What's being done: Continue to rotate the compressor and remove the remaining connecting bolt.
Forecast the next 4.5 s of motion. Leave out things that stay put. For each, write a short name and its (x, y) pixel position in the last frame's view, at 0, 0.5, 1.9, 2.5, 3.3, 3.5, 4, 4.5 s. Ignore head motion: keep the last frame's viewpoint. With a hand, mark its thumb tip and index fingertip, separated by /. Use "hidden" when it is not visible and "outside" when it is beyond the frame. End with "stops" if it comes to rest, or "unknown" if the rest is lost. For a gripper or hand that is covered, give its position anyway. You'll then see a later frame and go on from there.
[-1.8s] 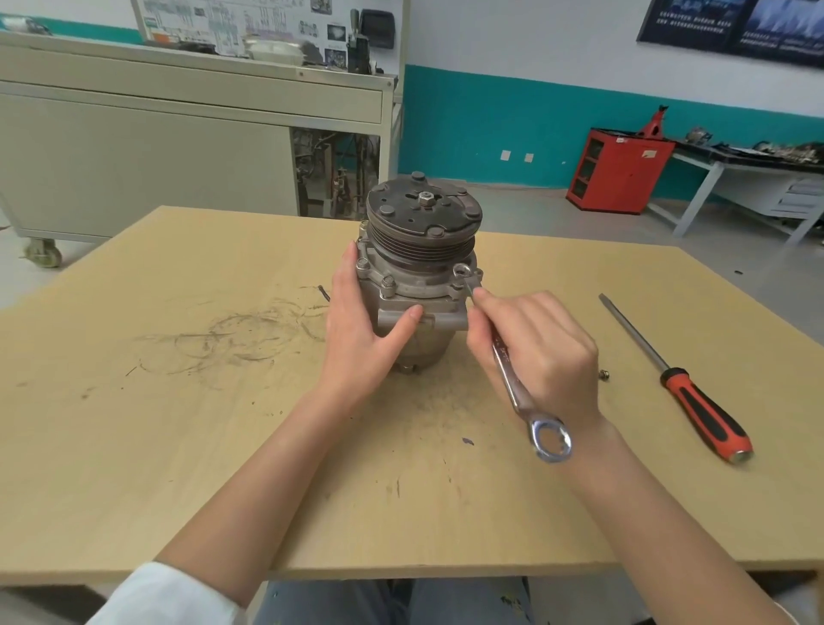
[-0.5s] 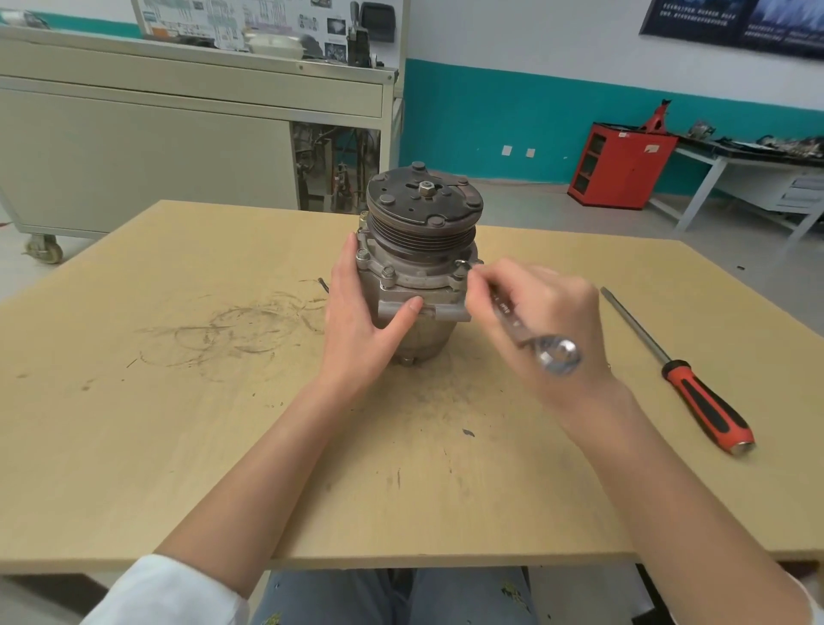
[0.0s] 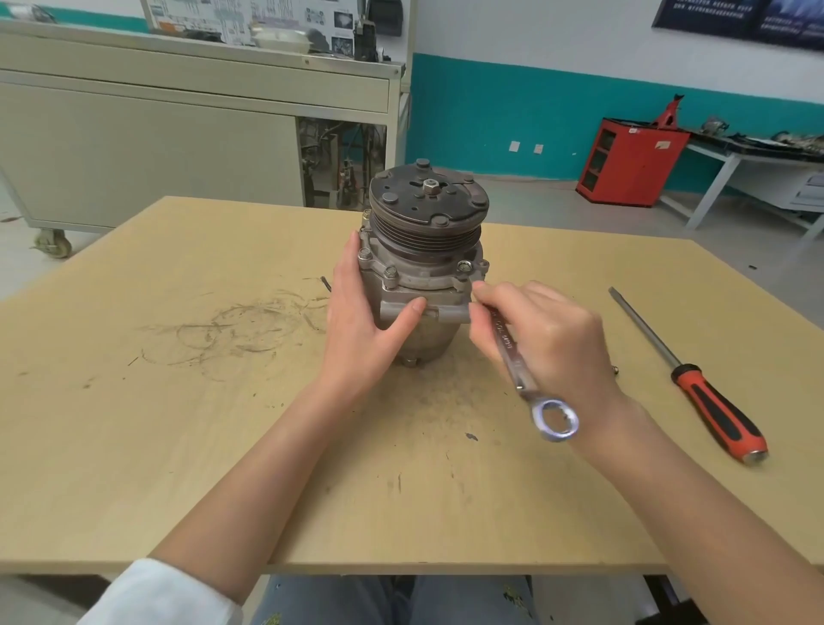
silver offset ring wrench: (510, 353) (565, 252) (534, 321) (581, 251) (573, 250) (611, 247) (521, 342) (565, 311)
right hand: (480, 295)/(482, 305) (535, 243)/(514, 243) (489, 274)/(479, 281) (536, 239)/(510, 241) (540, 243)/(515, 240) (559, 229)/(530, 237) (475, 307)/(457, 307) (511, 290)/(487, 265)

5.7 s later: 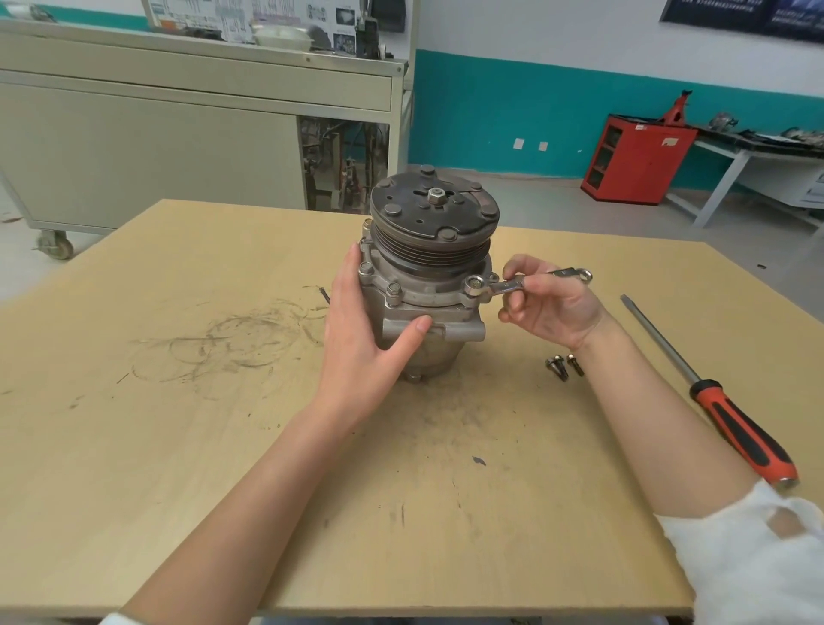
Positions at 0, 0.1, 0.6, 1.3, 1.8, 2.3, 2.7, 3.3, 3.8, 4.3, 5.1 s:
silver offset ring wrench: (530, 280) (530, 278) (578, 350) (484, 397) (540, 289) (486, 391) (440, 384) (427, 379) (561, 303) (661, 240) (522, 240)
short hex bolt: (474, 285) (474, 284) (471, 284) (474, 284) (473, 282) (473, 290) (472, 279) (475, 282) (475, 281) (600, 378) (600, 378)
right hand: (515, 276)/(498, 267) (516, 275)/(499, 271) (519, 312)/(506, 315) (476, 337)/(472, 334) (523, 280)/(498, 275) (472, 314)/(480, 336) (450, 311)/(465, 333) (432, 326)/(448, 339) (528, 298)/(512, 291) (617, 189)/(569, 249) (497, 241)/(502, 245)

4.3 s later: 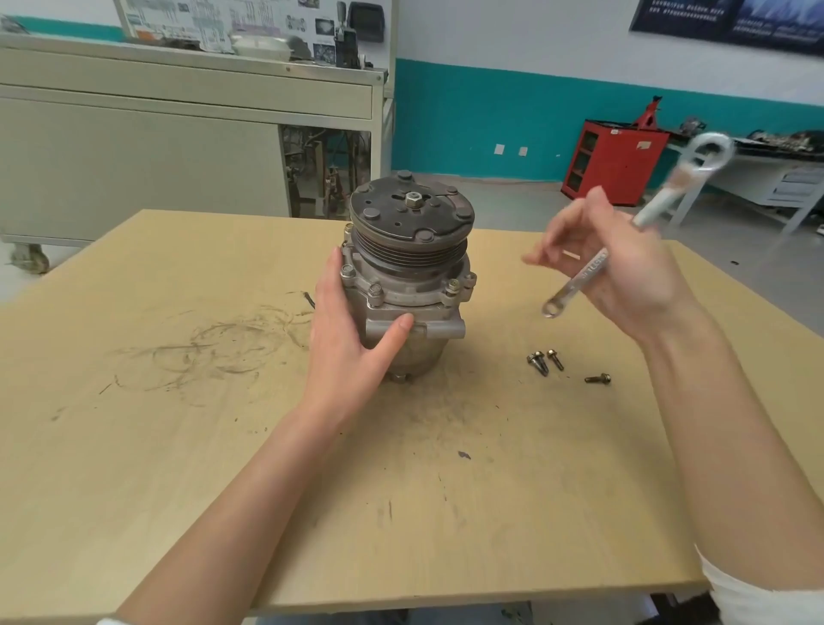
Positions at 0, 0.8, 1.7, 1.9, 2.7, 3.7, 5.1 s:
metal AC compressor with pulley: (406, 276) (407, 276) (407, 279) (416, 281) (428, 283) stops
silver offset ring wrench: (624, 236) (496, 240) (652, 278) (681, 265) (462, 403) (548, 341) (406, 372)
short hex bolt: (375, 292) (375, 292) (375, 292) (408, 303) (461, 290) (475, 293) hidden
left hand: (409, 310)/(334, 243) (411, 311)/(335, 245) (418, 317)/(330, 238) (445, 317)/(332, 247) (476, 312)/(379, 241) (475, 315)/(385, 244) (419, 313)/(383, 243)
right hand: (582, 189)/(540, 246) (472, 241)/(478, 245) (649, 242)/(603, 271) (670, 217)/(592, 261) (455, 342)/(457, 337) (522, 337)/(517, 320) (443, 316)/(441, 342)

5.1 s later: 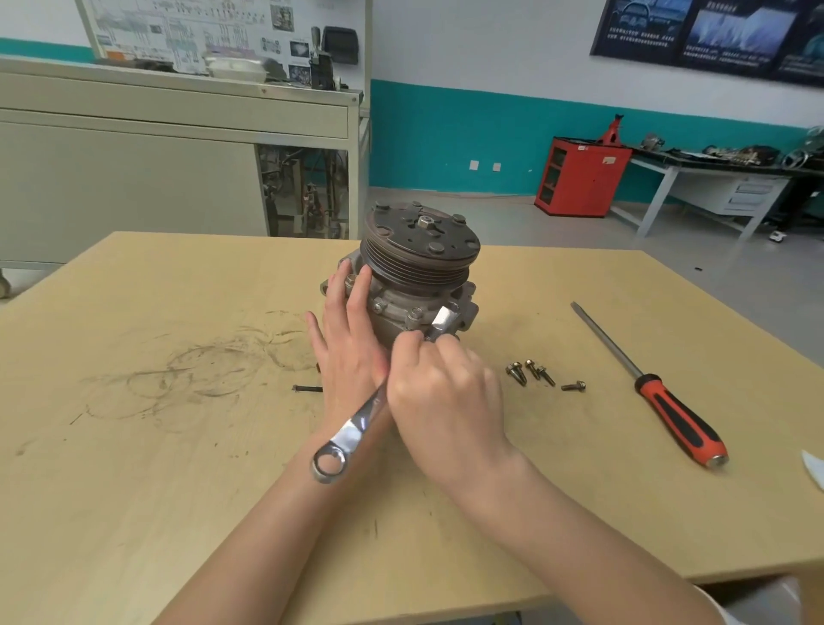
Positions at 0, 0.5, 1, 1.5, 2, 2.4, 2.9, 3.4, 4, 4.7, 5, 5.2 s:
silver offset ring wrench: (388, 389) (524, 380) (500, 312) (522, 372) (403, 394) (531, 354) (507, 317) (539, 311) (456, 402) (441, 410) (476, 409) (530, 374)
left hand: (399, 330)/(362, 262) (438, 331)/(368, 260) (432, 334)/(375, 264) (431, 331)/(376, 266) (386, 340)/(370, 270) (427, 332)/(376, 269) stops
right hand: (421, 333)/(421, 357) (493, 359)/(471, 347) (497, 303)/(475, 300) (482, 316)/(487, 343) (414, 349)/(424, 378) (499, 344)/(495, 334) (505, 304)/(485, 308) (535, 281)/(510, 296) (416, 353)/(459, 346) (418, 357)/(451, 345) (456, 358)/(456, 349) (492, 356)/(486, 336)

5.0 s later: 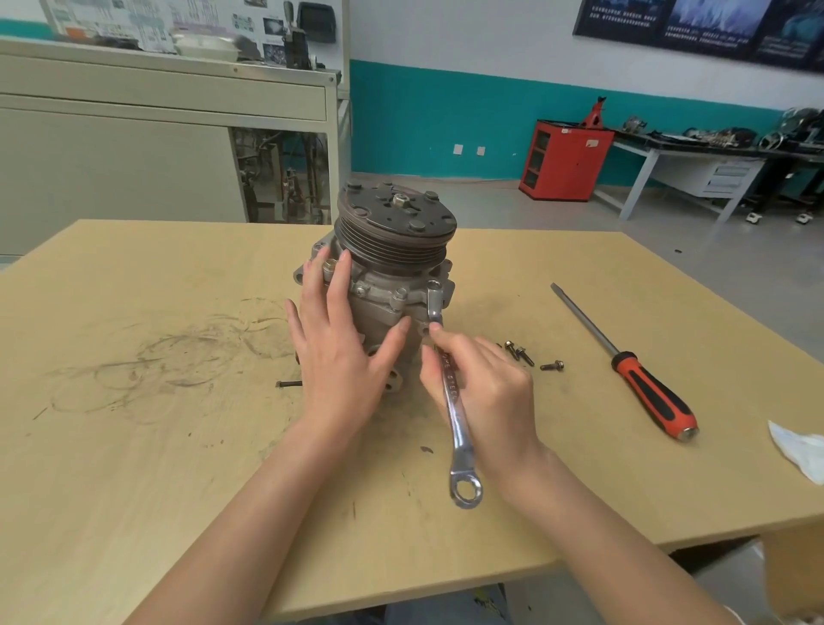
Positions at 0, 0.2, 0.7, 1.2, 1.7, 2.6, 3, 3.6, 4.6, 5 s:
silver offset ring wrench: (452, 389) (505, 353) (475, 288) (519, 254) (443, 370) (475, 288) (540, 288) (419, 383) (494, 282) (537, 356)
left hand: (403, 312)/(347, 250) (403, 312)/(346, 250) (403, 312)/(350, 250) (403, 314)/(350, 251) (399, 317)/(347, 250) (403, 313)/(350, 251) (402, 313)/(349, 251) (387, 317)/(348, 250) (403, 313)/(344, 252) (403, 314)/(342, 254)
right hand: (431, 338)/(432, 330) (467, 336)/(461, 317) (467, 264)/(462, 280) (534, 215)/(504, 246) (383, 322)/(428, 329) (452, 268)/(448, 281) (519, 239)/(469, 278) (402, 317)/(424, 338) (495, 263)/(476, 274) (477, 293)/(463, 303)

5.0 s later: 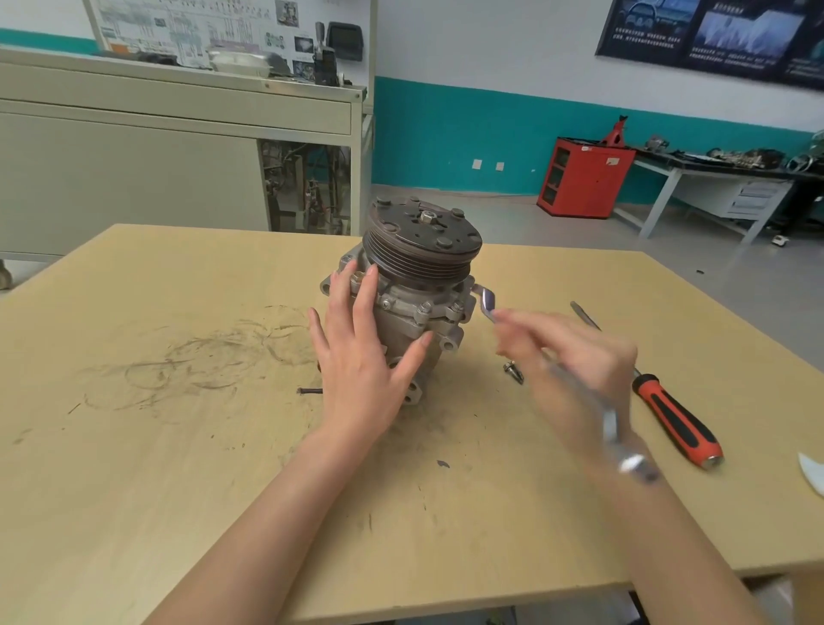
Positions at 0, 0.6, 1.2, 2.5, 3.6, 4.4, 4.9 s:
silver offset ring wrench: (561, 376) (446, 398) (413, 386) (499, 294) (557, 340) (487, 373) (532, 313)
short hex bolt: (456, 307) hidden hidden (456, 308) (532, 383) hidden hidden
left hand: (426, 328)/(368, 266) (424, 326)/(372, 264) (411, 326)/(370, 267) (426, 327)/(378, 265) (429, 326)/(360, 209) (445, 321)/(367, 241) (455, 310)/(371, 245)
right hand: (503, 312)/(488, 320) (445, 332)/(455, 352) (425, 329)/(429, 344) (454, 301)/(465, 300) (531, 343)/(543, 366) (474, 319)/(480, 305) (499, 280)/(478, 297)

